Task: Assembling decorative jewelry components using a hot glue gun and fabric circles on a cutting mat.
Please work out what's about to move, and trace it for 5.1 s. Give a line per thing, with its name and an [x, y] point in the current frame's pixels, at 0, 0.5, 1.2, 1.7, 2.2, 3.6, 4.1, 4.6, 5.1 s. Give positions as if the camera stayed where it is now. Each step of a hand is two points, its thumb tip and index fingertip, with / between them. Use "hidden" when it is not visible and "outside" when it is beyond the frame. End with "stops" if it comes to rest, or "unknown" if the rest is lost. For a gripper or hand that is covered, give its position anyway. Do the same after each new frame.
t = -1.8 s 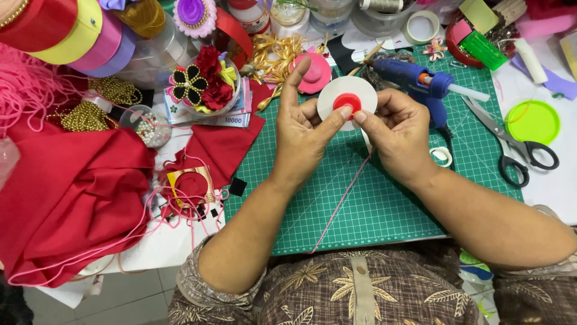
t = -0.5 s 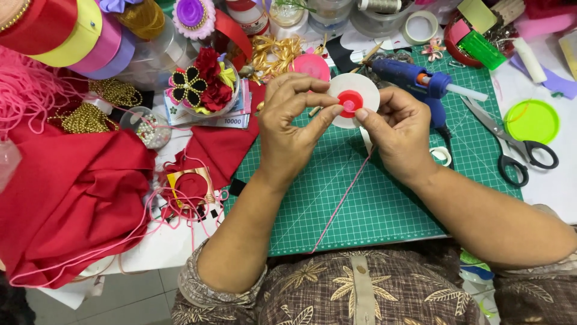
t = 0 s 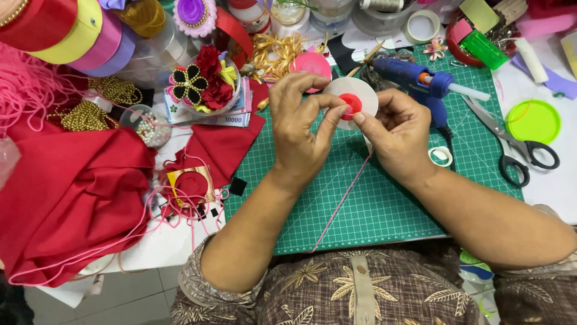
white disc with red cap center: [350, 103] [349, 103] [347, 105] [349, 111] [340, 119] [344, 123] [341, 120] [344, 125] [343, 125]
left hand: [346, 102]/[342, 102] [236, 67]/[266, 83] [306, 84]/[305, 79] [327, 124]/[296, 45] [342, 137]/[291, 36] [331, 129]/[289, 40] [337, 134]/[298, 44] [339, 134]/[301, 45] [323, 111]/[299, 48]
right hand: [356, 112]/[361, 107] [354, 111]/[359, 105] [355, 112]/[359, 105] [358, 115]/[381, 80] [335, 140]/[337, 123] [345, 134]/[342, 128] [338, 135]/[339, 126] [342, 134]/[342, 130] [344, 134]/[344, 130]

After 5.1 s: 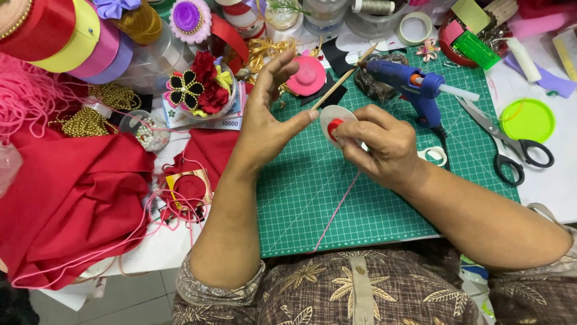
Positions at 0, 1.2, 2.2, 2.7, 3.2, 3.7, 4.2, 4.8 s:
white disc with red cap center: [337, 126] [308, 96] [323, 95] [321, 100] [327, 121] [327, 125] [337, 104] [326, 124]
pink cord strand: [345, 196] [336, 189] [301, 180] [346, 191] stops
left hand: [318, 113]/[292, 52] [313, 100]/[304, 75] [329, 103]/[303, 72] [325, 104]/[297, 62] [333, 128]/[317, 70] [334, 129]/[324, 72] [340, 113]/[299, 63] [333, 130]/[313, 60]
right hand: [338, 135]/[338, 131] [356, 123]/[341, 137] [316, 162]/[329, 135] [341, 121]/[342, 112] [341, 125]/[352, 114] [337, 130]/[341, 128] [347, 115]/[365, 112] [343, 122]/[356, 99]

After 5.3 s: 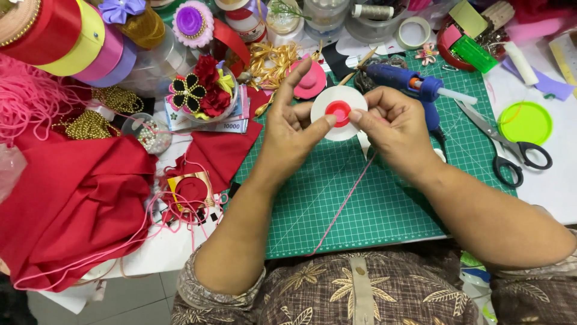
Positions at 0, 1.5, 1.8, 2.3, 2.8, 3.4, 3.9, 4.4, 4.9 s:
white disc with red cap center: [339, 113] [320, 94] [321, 98] [326, 99] [330, 101] stops
blue hot glue gun: [408, 84] [405, 87] [454, 90] [412, 146] [407, 144] [405, 145] [406, 144] [410, 140] [410, 140]
pink cord strand: [350, 193] [299, 178] [305, 180] stops
left hand: [336, 117]/[309, 60] [321, 103]/[275, 54] [321, 106]/[281, 61] [330, 108]/[280, 57] [334, 110]/[285, 58] stops
right hand: [351, 112]/[357, 114] [402, 115]/[415, 94] [442, 107]/[439, 100] [406, 158]/[415, 145] [403, 154]/[411, 144] [399, 155]/[409, 147] [401, 155]/[413, 147] stops

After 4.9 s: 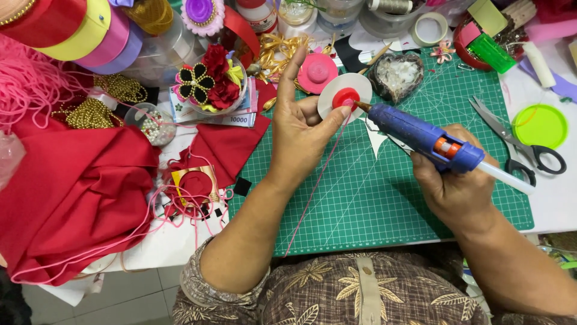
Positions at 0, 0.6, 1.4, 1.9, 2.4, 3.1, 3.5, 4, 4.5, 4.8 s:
white disc with red cap center: [345, 99] [343, 96] [334, 91] [331, 90] [325, 88] [339, 119] [341, 123] [347, 118] [355, 112] [352, 111]
blue hot glue gun: [426, 141] [422, 144] [453, 83] stops
pink cord strand: [317, 182] [317, 182] [310, 181] [313, 179] [359, 195] stops
left hand: [351, 108]/[300, 49] [348, 105]/[298, 50] [337, 99]/[285, 48] [333, 99]/[282, 54] [330, 96]/[277, 42] [340, 129]/[336, 98] [346, 131]/[351, 102] [346, 127]/[343, 89] [354, 126]/[349, 80] [351, 126]/[347, 80]
right hand: [415, 154]/[430, 146] [416, 154]/[427, 153] [459, 95]/[496, 48] [328, 170]/[324, 141] [363, 118]/[366, 119] [369, 110]/[374, 107] [362, 113]/[368, 110] [367, 113]/[377, 111] [375, 107]/[386, 109] [372, 109]/[385, 113]

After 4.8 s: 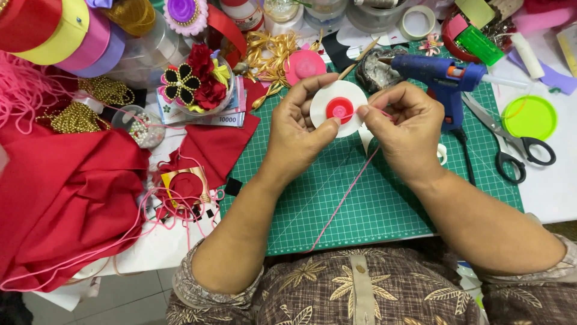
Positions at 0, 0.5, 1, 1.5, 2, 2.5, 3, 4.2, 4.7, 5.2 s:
left hand: [338, 123]/[333, 77] [335, 127]/[345, 81] [343, 122]/[335, 82] [348, 118]/[336, 77] [345, 125]/[340, 82] [344, 131]/[345, 74] [351, 120]/[318, 60] [355, 118]/[311, 57] [346, 119]/[312, 53] [349, 117]/[305, 55]

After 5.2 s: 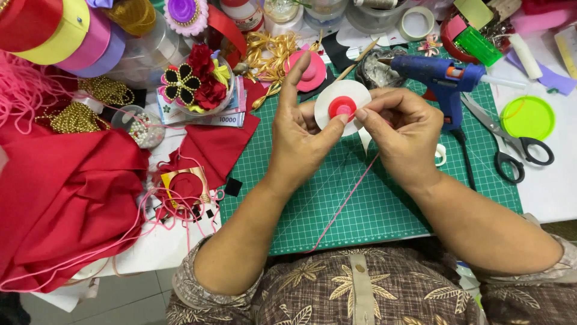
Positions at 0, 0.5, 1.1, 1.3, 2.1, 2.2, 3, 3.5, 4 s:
blue hot glue gun: [438, 78] [438, 78] [438, 78] [438, 78] [439, 78] [446, 81] [424, 157] [416, 152] [411, 157]
pink cord strand: [351, 194] [350, 195] [350, 194] [350, 197] [317, 186] [314, 186] [312, 189] stops
left hand: [350, 117]/[305, 55] [349, 114]/[304, 56] [348, 114]/[297, 58] [342, 112]/[294, 54] [341, 120]/[310, 56] [341, 118]/[313, 56] [344, 118]/[336, 93] stops
right hand: [357, 111]/[365, 111] [355, 113]/[363, 112] [355, 113]/[364, 112] [359, 119]/[362, 117] [427, 101]/[431, 94] [435, 103]/[433, 97] [414, 170]/[425, 159] [408, 164]/[419, 155] [406, 167]/[419, 162]

